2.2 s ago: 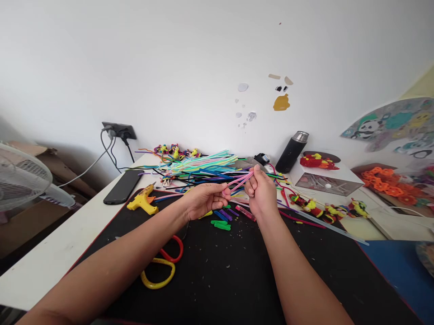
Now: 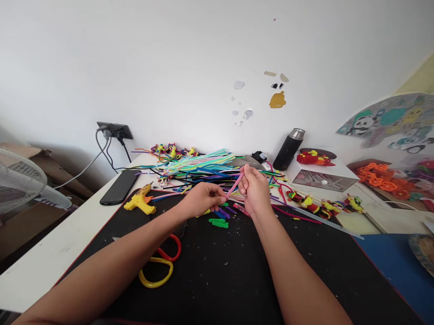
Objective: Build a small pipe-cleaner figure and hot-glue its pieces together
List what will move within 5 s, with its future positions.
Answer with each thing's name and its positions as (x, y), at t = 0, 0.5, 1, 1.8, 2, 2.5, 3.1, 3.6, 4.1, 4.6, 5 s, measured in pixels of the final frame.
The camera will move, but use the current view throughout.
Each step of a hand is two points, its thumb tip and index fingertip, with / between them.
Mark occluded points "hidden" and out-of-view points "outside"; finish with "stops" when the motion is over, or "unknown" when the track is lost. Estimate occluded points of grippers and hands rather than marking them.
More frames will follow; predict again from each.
pink pipe cleaner: (235, 185) (236, 187) (226, 194) (223, 189) (224, 189) (227, 179) (225, 173) (222, 176) (226, 174) (226, 179) (227, 186)
left hand: (230, 202)/(226, 202) (234, 204)/(228, 207) (234, 194)/(226, 203) (230, 187)/(224, 198) (230, 187)/(226, 199) (223, 181)/(222, 181) (209, 164)/(211, 168) (209, 162)/(211, 171) (214, 171)/(215, 172) (221, 182)/(218, 185) (227, 195)/(218, 204)
right hand: (245, 161)/(241, 173) (245, 161)/(241, 173) (231, 167)/(227, 177) (227, 169)/(221, 176) (227, 169)/(222, 178) (233, 166)/(228, 174) (233, 166)/(228, 174) (230, 167)/(224, 176) (234, 165)/(227, 174) (235, 165)/(229, 175) (230, 168)/(225, 179)

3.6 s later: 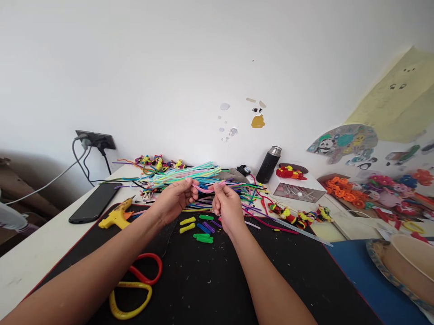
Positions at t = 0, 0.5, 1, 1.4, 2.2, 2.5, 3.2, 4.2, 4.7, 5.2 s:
pink pipe cleaner: (207, 190) (211, 188) (211, 193) (213, 199) (212, 197) (211, 189) (206, 189) (212, 189) stops
left hand: (195, 177)/(197, 185) (200, 185)/(201, 186) (207, 196)/(204, 199) (212, 208)/(203, 218) (216, 205)/(207, 218) (210, 209)/(202, 218) (212, 198)/(200, 211) (209, 200)/(200, 214) (210, 200)/(203, 211) (208, 202)/(201, 216)
right hand: (215, 181)/(209, 190) (219, 179)/(213, 188) (219, 179)/(215, 189) (215, 182)/(210, 192) (211, 183)/(207, 194) (207, 187)/(203, 196) (207, 186)/(201, 196) (209, 185)/(210, 196) stops

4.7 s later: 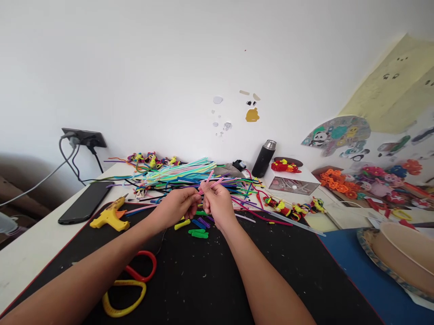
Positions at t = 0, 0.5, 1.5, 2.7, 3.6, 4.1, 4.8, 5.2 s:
pink pipe cleaner: (206, 184) (205, 184) (205, 183) (198, 182) (197, 186) stops
left hand: (203, 195)/(197, 207) (202, 198)/(195, 212) (198, 187)/(199, 183) (186, 182)/(187, 178) (196, 186)/(193, 189) stops
right hand: (201, 180)/(201, 191) (201, 180)/(200, 192) (206, 177)/(204, 191) (196, 185)/(193, 182) (195, 185)/(197, 195) (194, 187)/(195, 195) (202, 179)/(199, 188) (200, 182)/(200, 193)

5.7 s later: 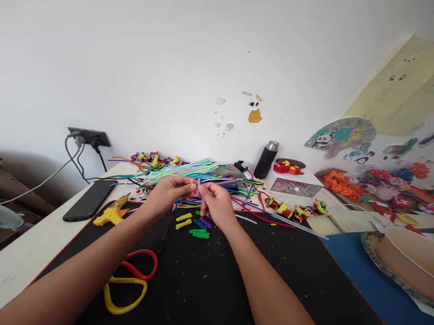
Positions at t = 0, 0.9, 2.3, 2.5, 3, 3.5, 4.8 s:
pink pipe cleaner: (195, 188) (203, 188) (199, 188) (196, 197) (192, 192) (195, 191) (196, 191)
left hand: (201, 187)/(196, 192) (206, 198)/(203, 200) (192, 180)/(186, 180) (194, 188)/(189, 190) (194, 183)/(187, 184) (191, 179)/(190, 190) (196, 186)/(191, 192)
right hand: (199, 184)/(199, 195) (204, 181)/(201, 190) (222, 173)/(215, 181) (219, 174)/(209, 183) (190, 190)/(188, 203) (195, 190)/(195, 204) (194, 192)/(193, 203)

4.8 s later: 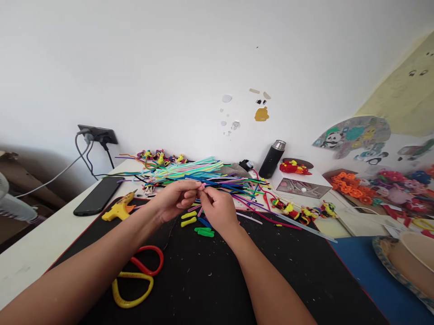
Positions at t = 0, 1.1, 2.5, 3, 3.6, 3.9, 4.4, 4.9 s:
pink pipe cleaner: (202, 190) (200, 192) (197, 192) stops
right hand: (200, 190)/(199, 201) (197, 191)/(197, 204) (194, 192)/(196, 208) (193, 193)/(194, 208) (190, 193)/(194, 208) (188, 196)/(192, 212) (192, 193)/(195, 207) (189, 196)/(193, 212)

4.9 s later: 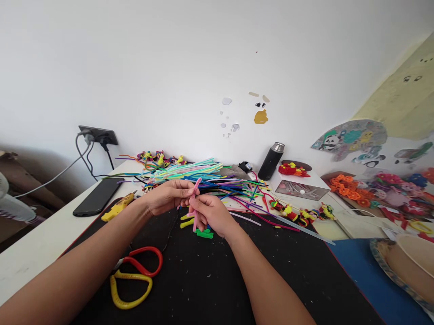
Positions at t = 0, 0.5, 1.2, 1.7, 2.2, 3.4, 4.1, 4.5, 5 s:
pink pipe cleaner: (195, 195) (195, 191) (192, 191) (191, 185) (193, 186) (195, 188) (192, 177) (184, 171) (202, 185)
left hand: (196, 191)/(196, 194) (198, 182)/(192, 186) (197, 184)/(192, 188) (191, 176)/(186, 180) (192, 178)/(190, 183) (199, 184)/(197, 190) (191, 170)/(189, 172) (189, 170)/(190, 170) (198, 182)/(200, 182)
right hand: (189, 197)/(192, 213) (195, 190)/(191, 204) (183, 203)/(184, 212) (193, 193)/(187, 208) (197, 191)/(191, 207) (203, 184)/(195, 202) (200, 185)/(199, 203) (197, 189)/(196, 197) (204, 185)/(203, 187)

